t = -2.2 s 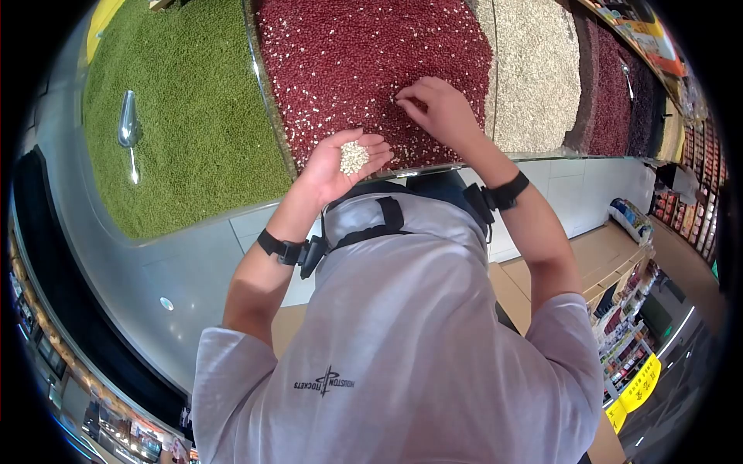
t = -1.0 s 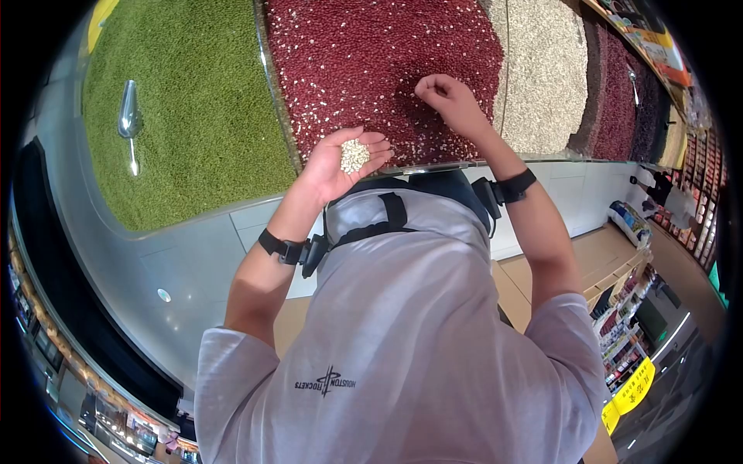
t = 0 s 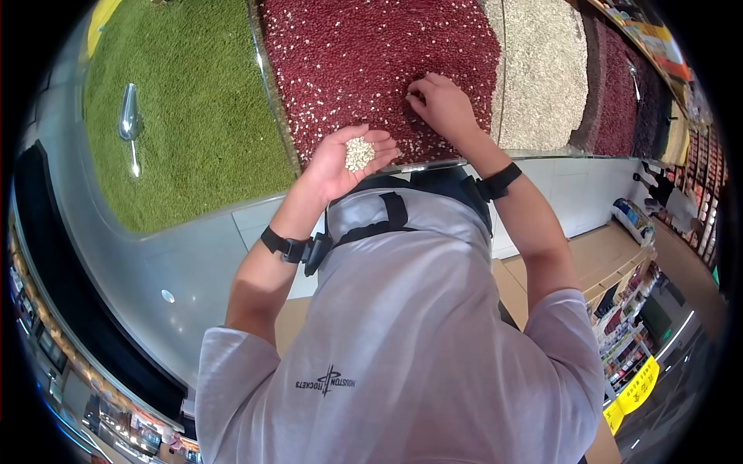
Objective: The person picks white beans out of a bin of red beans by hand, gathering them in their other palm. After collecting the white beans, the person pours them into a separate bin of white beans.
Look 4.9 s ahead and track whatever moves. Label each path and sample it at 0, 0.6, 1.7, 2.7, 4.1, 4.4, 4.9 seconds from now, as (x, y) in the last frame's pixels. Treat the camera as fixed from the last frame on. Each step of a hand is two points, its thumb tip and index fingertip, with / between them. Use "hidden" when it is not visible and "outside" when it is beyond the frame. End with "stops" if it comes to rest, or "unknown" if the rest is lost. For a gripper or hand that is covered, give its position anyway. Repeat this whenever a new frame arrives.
handful of white beans: (359, 154) (359, 153) (349, 156) stops
left hand: (365, 122)/(381, 133) (363, 121)/(383, 130) (351, 124)/(375, 132) (352, 124)/(369, 134) (348, 124)/(360, 133) (351, 125)/(361, 135) (355, 123)/(364, 135)
right hand: (412, 95)/(415, 87) (391, 141)/(387, 133) (378, 135)/(372, 127) (394, 94)/(393, 86) (413, 83)/(413, 76) (401, 81)/(401, 74) (398, 86)/(398, 79)

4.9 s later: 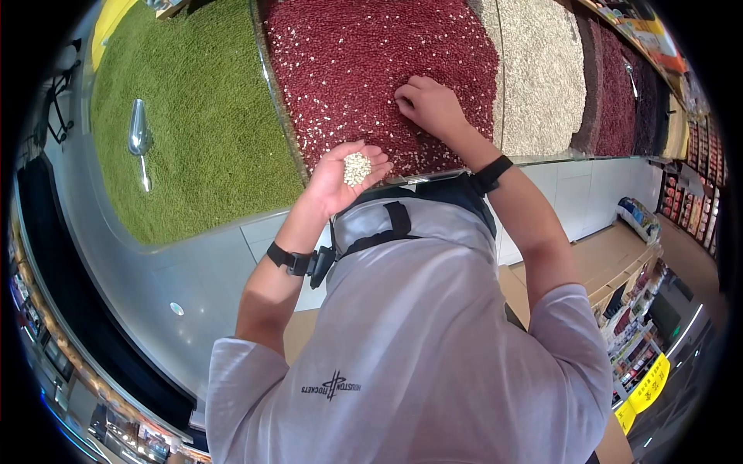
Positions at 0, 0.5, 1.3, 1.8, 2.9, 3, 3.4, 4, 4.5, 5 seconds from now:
handful of white beans: (356, 168) (357, 168) (379, 158) (390, 155) (370, 168) (369, 169) (367, 167) (380, 165) (395, 161) (374, 169)
left hand: (362, 138)/(371, 149) (363, 137)/(372, 148) (386, 128)/(399, 140) (397, 126)/(409, 139) (376, 137)/(387, 148) (374, 138)/(386, 149) (373, 136)/(385, 147) (385, 135)/(403, 148) (400, 130)/(418, 139) (378, 137)/(391, 148)
right hand: (402, 100)/(402, 93) (406, 100)/(407, 94) (474, 94)/(474, 89) (469, 87)/(473, 83) (440, 94)/(440, 86) (439, 92)/(440, 85) (445, 93)/(446, 88) (477, 89)/(465, 90) (422, 140)/(419, 133) (431, 88)/(433, 81)

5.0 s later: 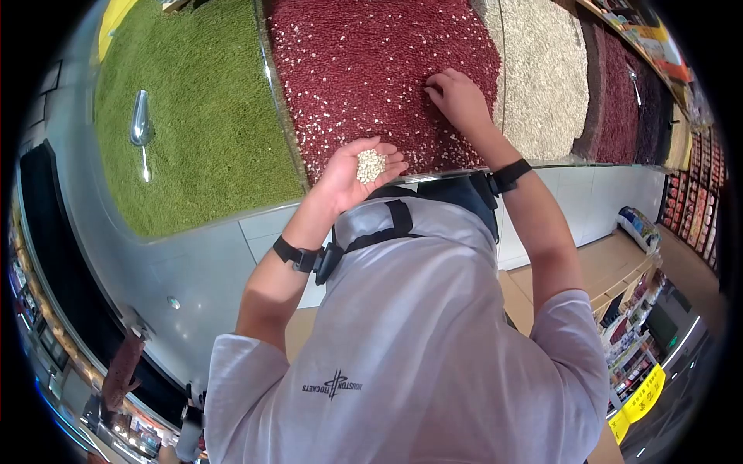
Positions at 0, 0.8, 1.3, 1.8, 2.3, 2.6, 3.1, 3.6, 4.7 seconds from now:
handful of white beans: (370, 166) (369, 162) (408, 152) (476, 159) (574, 136) (580, 98) hidden hidden hidden
left hand: (376, 135)/(388, 146) (374, 131)/(386, 143) (422, 124)/(435, 131) (490, 133)/(489, 143) (582, 124)/(582, 131) (585, 82)/(590, 87) (588, 75)/(575, 74) (580, 129)/(573, 115) (336, 316)/(337, 313)
right hand: (431, 87)/(433, 80) (444, 87)/(444, 81) (458, 161)/(456, 150) (553, 229)/(551, 225) (582, 261)/(581, 258) (596, 243)/(595, 240) (613, 218)/(612, 216) (612, 191)/(610, 188) (513, 209)/(511, 204)

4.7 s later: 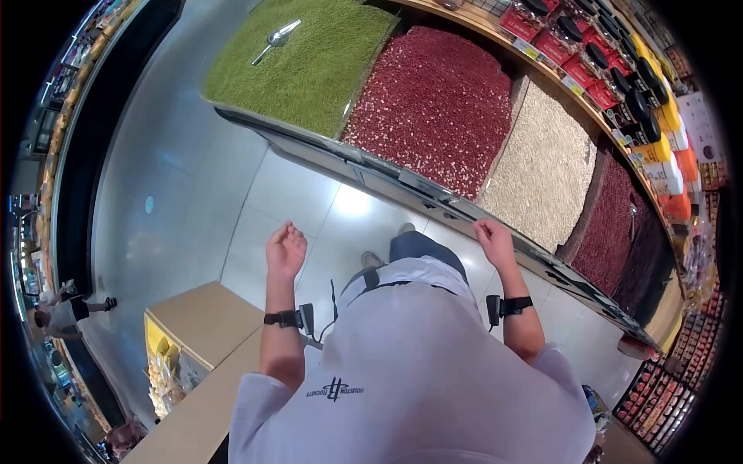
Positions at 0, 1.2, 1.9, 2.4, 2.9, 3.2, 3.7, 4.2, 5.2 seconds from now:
left hand: (284, 224)/(288, 219) (347, 101)/(355, 97) (340, 100)/(349, 98) (340, 107)/(349, 105) unknown
right hand: (477, 225)/(478, 224) (440, 114)/(444, 111) (456, 111)/(451, 104) (440, 115)/(439, 112) (434, 111)/(433, 110) (438, 108)/(436, 107) (446, 116)/(442, 108) (437, 121)/(441, 115) (461, 128)/(457, 124)

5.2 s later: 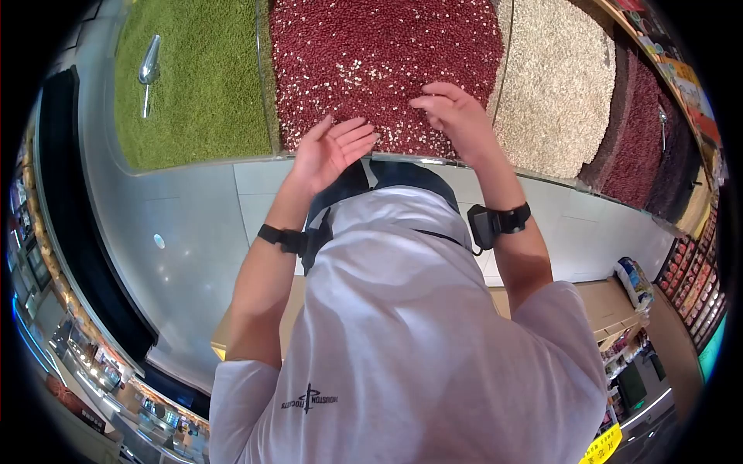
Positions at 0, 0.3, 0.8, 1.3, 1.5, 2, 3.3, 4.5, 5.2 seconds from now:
left hand: (328, 112)/(364, 118) (340, 90)/(391, 100) (338, 105)/(365, 101) (325, 114)/(348, 104) (321, 112)/(345, 104) unknown
right hand: (430, 97)/(423, 86) (359, 143)/(350, 133) (397, 106)/(394, 97) (365, 78)/(367, 71) (360, 61)/(359, 53) (354, 62)/(352, 55) (330, 135)/(326, 131) (384, 65)/(381, 59) (369, 73)/(374, 64)

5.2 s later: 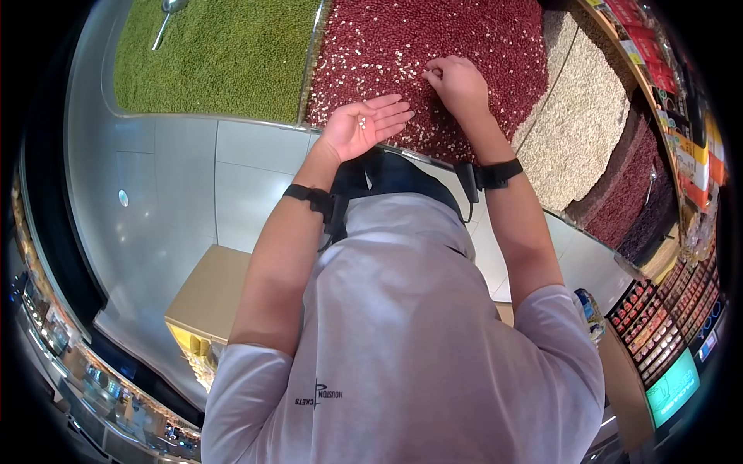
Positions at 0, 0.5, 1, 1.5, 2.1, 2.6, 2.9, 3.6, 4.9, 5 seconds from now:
left hand: (374, 105)/(399, 94) (376, 103)/(403, 95) (366, 81)/(400, 94) stops
right hand: (427, 71)/(432, 63) (445, 71)/(448, 67) (392, 98)/(388, 92) (400, 53)/(395, 44) (412, 50)/(409, 41) (440, 53)/(424, 49) (442, 66)/(440, 61) (398, 70)/(398, 63) (398, 94)/(393, 86) (391, 103)/(384, 97)

